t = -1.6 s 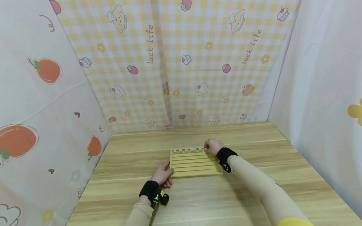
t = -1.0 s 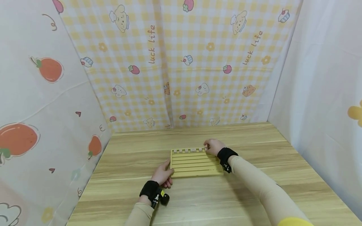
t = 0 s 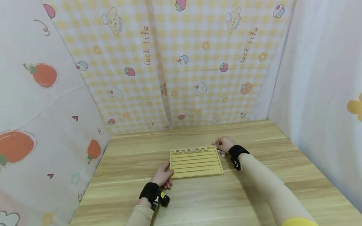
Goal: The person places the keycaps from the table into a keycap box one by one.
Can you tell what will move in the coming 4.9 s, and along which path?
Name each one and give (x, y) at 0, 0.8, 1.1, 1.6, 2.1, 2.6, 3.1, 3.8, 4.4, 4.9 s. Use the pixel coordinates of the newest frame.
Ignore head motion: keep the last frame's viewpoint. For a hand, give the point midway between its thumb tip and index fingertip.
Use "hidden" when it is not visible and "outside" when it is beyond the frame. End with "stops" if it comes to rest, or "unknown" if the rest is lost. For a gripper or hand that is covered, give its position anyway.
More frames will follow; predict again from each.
small beige keycap: (218, 146) (219, 133) (219, 133) (218, 136) (214, 139) (211, 146) stops
right hand: (215, 145) (219, 133) (217, 133) (216, 137) (212, 139) (209, 148) (209, 150) (209, 148) (227, 144) (226, 147)

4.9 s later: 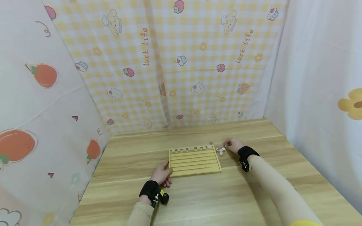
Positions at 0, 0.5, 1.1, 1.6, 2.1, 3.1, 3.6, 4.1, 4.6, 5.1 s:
small beige keycap: (225, 146) (220, 138) (197, 146) (175, 150) (173, 153) stops
right hand: (223, 146) (218, 138) (194, 146) (173, 154) (170, 156) (171, 157) (174, 157) (173, 157) (174, 157) (185, 155)

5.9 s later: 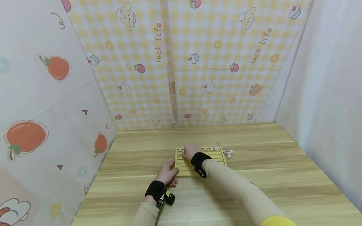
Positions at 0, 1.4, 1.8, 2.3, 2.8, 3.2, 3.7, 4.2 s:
small beige keycap: hidden (228, 151) (228, 150) (228, 149) (229, 138) (225, 134) (214, 139) (195, 147)
right hand: (182, 157) (226, 148) (227, 148) (226, 149) (228, 138) (224, 133) (213, 139) (193, 149)

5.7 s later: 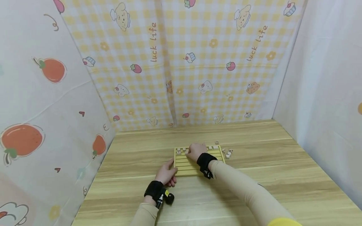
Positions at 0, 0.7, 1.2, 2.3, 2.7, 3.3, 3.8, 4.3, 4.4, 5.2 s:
small beige keycap: (217, 143) (217, 143) hidden (216, 141) (210, 135) (200, 144) (191, 151) stops
right hand: (186, 157) (186, 157) (200, 145) (214, 139) (210, 134) (197, 145) (189, 154) stops

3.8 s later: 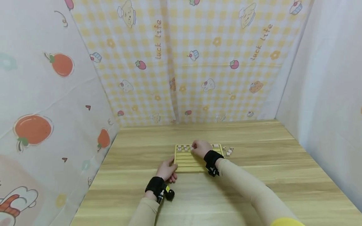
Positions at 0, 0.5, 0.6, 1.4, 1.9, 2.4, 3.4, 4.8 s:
small beige keycap: (225, 149) (225, 149) (225, 149) (225, 149) (225, 149) (225, 149) (225, 148) (216, 130)
right hand: (190, 150) (189, 152) (189, 152) (190, 150) (192, 149) (216, 140) (225, 150) (216, 129)

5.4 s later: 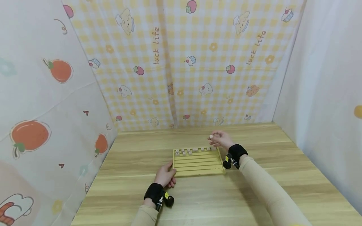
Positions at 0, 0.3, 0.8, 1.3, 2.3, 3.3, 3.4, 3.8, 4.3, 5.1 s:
small beige keycap: (211, 136) (202, 144) (197, 152) stops
small beige keycap: (230, 152) (230, 152) (230, 152) (230, 152) (230, 152) (230, 152) (230, 152) (230, 152) (228, 150) (214, 134)
right hand: (209, 137) (200, 146) (195, 154) (195, 155) (195, 154) (213, 145) (218, 144) (227, 152) (227, 150) (214, 131)

